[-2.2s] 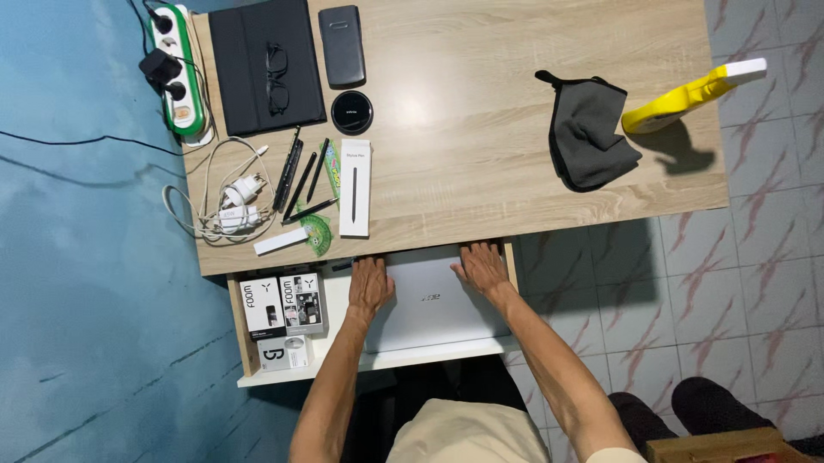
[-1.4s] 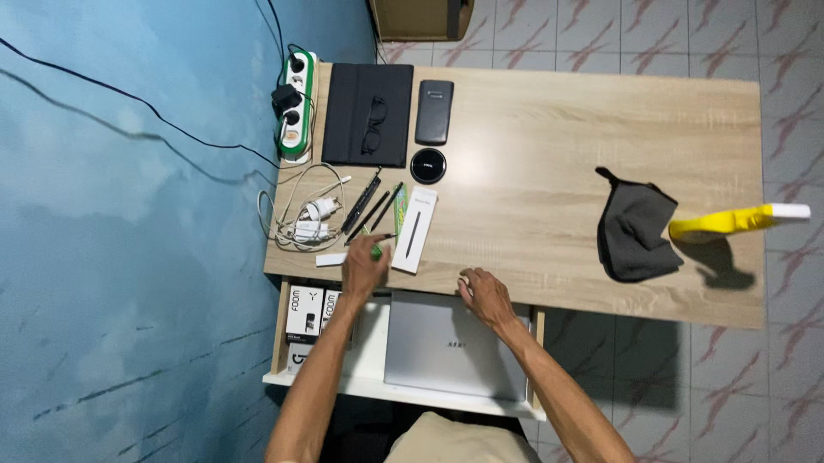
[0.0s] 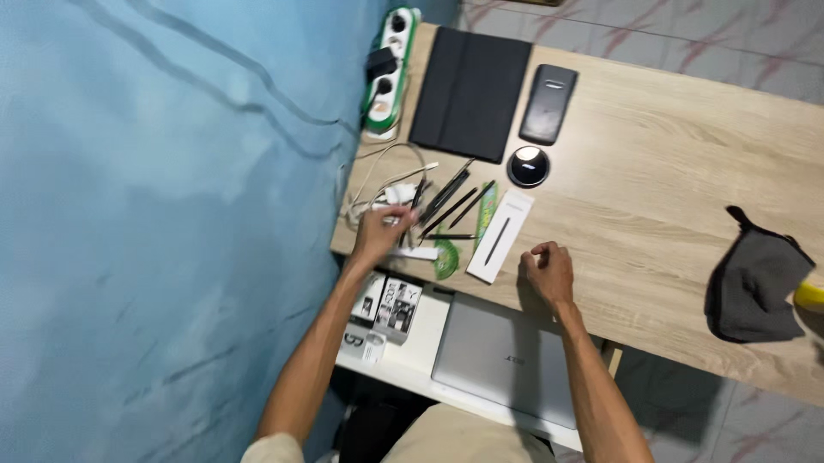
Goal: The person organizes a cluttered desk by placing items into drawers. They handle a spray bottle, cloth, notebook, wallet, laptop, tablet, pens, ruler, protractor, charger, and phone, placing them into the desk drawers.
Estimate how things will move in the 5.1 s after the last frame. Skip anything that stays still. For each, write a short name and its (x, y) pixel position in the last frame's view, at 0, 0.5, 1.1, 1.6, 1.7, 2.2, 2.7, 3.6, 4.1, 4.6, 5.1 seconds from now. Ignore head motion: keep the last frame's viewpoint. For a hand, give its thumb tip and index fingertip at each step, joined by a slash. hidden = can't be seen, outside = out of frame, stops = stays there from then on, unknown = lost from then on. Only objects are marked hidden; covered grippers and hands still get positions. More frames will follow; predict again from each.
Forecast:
black-framed eyeglasses: (413, 212) (359, 301) (367, 288) (354, 291) stops
tablet in black case: (471, 94) (471, 94) (471, 94) (471, 94) (471, 94) (471, 94) (459, 89) (449, 105) (470, 366) (513, 385) (528, 370)
left hand: (413, 217)/(411, 217) (358, 295)/(355, 294) (361, 286)/(362, 287) (389, 218)/(385, 219) (419, 195)/(413, 196) (546, 131)/(522, 97) (446, 108)/(393, 96) (433, 122)/(396, 103) (438, 355)/(425, 324) (482, 374)/(458, 349) (497, 358)/(485, 329)
right hand: (525, 256)/(536, 255) (518, 266)/(528, 260) (518, 273)/(528, 269) (512, 273)/(523, 269) (512, 271)/(522, 268) (507, 262)/(517, 261) (507, 264)/(517, 263) (504, 262)/(515, 263) (545, 341)/(510, 335) (549, 407)/(554, 387) (569, 411)/(568, 396)

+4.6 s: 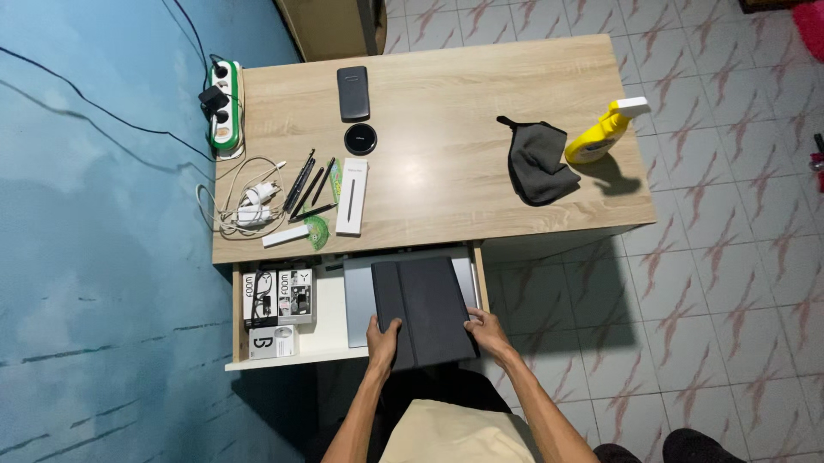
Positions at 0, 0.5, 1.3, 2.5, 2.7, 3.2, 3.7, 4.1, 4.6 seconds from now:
tablet in black case: (424, 311) (435, 298) (431, 284) stops
white stylus box: (352, 197) (352, 197) (352, 197) (357, 182) (345, 191) (330, 227) (314, 224) (294, 229) (252, 234)
left hand: (399, 317)/(377, 312) (412, 305)/(397, 290) (351, 280)/(350, 272) (329, 231)/(330, 222) (336, 225)/(338, 219) (330, 243)/(318, 219) (313, 225)/(309, 225) (292, 235)/(289, 225) (286, 248)/(260, 236)
right hand: (466, 323)/(468, 310) (485, 321)/(482, 312) (418, 284)/(419, 270) (354, 223)/(385, 205) (350, 231)/(373, 210) (358, 264)/(361, 256) (347, 259)/(346, 251) (327, 267)/(327, 260) (322, 236)/(324, 231)

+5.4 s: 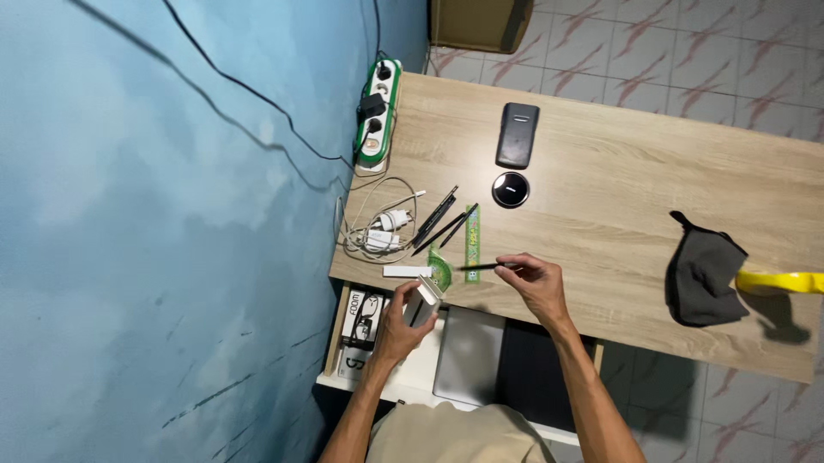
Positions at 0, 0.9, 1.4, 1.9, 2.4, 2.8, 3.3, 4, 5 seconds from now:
white stylus box: (422, 302) (457, 330) (436, 331) (410, 323) (405, 312) (417, 320) (422, 327) (407, 318) (398, 309)
short black stylus pen: (489, 266) (471, 302) hidden hidden hidden hidden hidden hidden hidden
black pen: (440, 233) (440, 233) (440, 233) (440, 234) (433, 232) (475, 268) (442, 298) hidden hidden
left hand: (436, 318)/(417, 283) (464, 352)/(455, 311) (446, 346)/(434, 307) (421, 336)/(404, 301) (418, 329)/(400, 295) (430, 336)/(414, 300) (434, 343)/(421, 307) (420, 335)/(403, 301) (412, 322)/(393, 290)
right hand: (499, 269)/(497, 261) (475, 297)/(472, 286) (468, 275)/(465, 272) (437, 249)/(430, 242) (434, 242)/(434, 233) (469, 272)/(470, 265) (433, 312)/(434, 301) (448, 261)/(447, 257) (438, 239)/(429, 230)

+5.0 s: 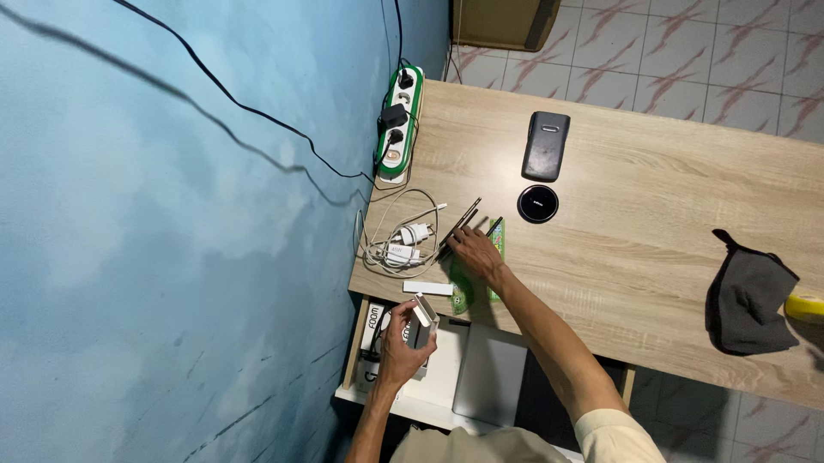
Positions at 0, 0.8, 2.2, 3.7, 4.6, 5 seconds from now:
white stylus box: (420, 322) (437, 328) (426, 326) (437, 329) (416, 316) (417, 317)
thick black pen: (458, 234) (487, 297) hidden hidden hidden hidden
dark pencil: (492, 228) (492, 228) (481, 239) (451, 314) hidden hidden
left hand: (434, 336)/(415, 302) (448, 343)/(430, 307) (439, 342)/(421, 310) (450, 343)/(432, 312) (431, 327)/(410, 300) (432, 328)/(411, 300)
right hand: (462, 246)/(452, 236) (483, 295)/(489, 267) (484, 262)/(475, 249) (453, 327)/(455, 314) (464, 252)/(450, 240) (465, 252)/(454, 241)

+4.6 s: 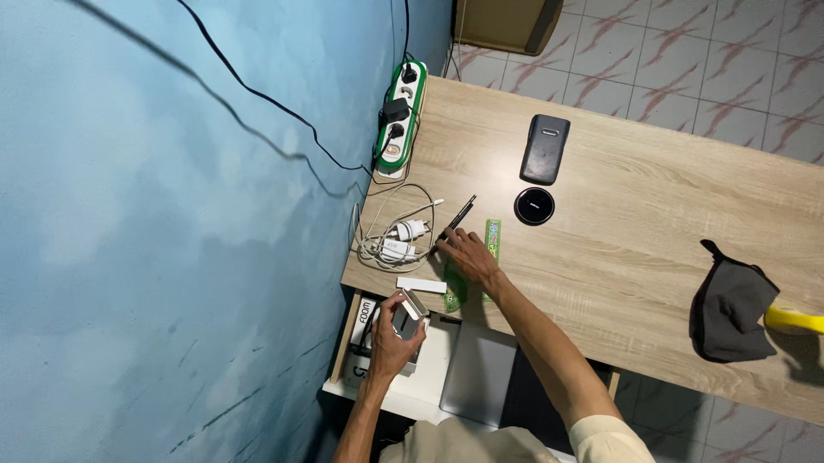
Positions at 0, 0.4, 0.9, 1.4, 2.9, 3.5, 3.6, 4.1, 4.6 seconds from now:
white stylus box: (408, 314) (409, 314) (424, 315) (430, 321) (418, 307) (439, 326) (443, 328) (464, 336) (483, 344)
thin black pencil: (455, 225) (463, 237) (485, 266) (451, 308) hidden hidden hidden hidden hidden
thin black pencil: (455, 220) (455, 220) (455, 220) (455, 220) (480, 273) (462, 329) hidden hidden hidden
left hand: (422, 325)/(403, 297) (424, 326)/(404, 297) (438, 329)/(417, 299) (445, 338)/(427, 305) (430, 321)/(411, 290) (455, 341)/(437, 306) (457, 343)/(438, 309) (475, 354)/(463, 302) (475, 360)/(473, 307)
right hand: (456, 253)/(442, 240) (457, 253)/(446, 242) (488, 266)/(492, 250) (450, 317)/(448, 305) (491, 275)/(493, 268) (466, 331)/(467, 318) (475, 327)/(472, 309) (469, 374)/(465, 322) (478, 379)/(480, 325)

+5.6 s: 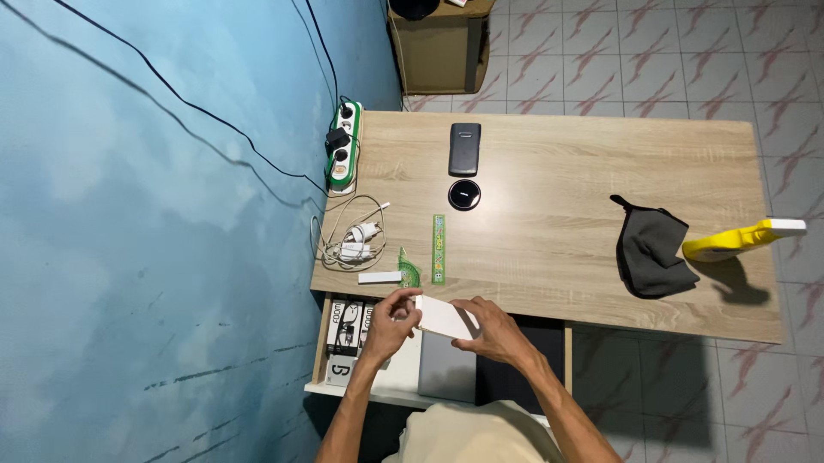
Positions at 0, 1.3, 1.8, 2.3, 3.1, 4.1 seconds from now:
white stylus box: (445, 318) (445, 358) (419, 349) stops
small slim white box: (380, 277) (380, 277) (380, 277) (380, 277) (394, 274) (413, 363)
left hand: (421, 312)/(423, 294) (439, 358)/(432, 342) (416, 354)/(414, 343) (424, 365)/(413, 341) (391, 285)/(396, 273) (415, 373)/(414, 367)
right hand: (454, 349)/(455, 305) (456, 355)/(451, 347) (463, 354)/(464, 344) (456, 347)/(455, 336) (464, 331)/(463, 322) (422, 363)/(423, 363)

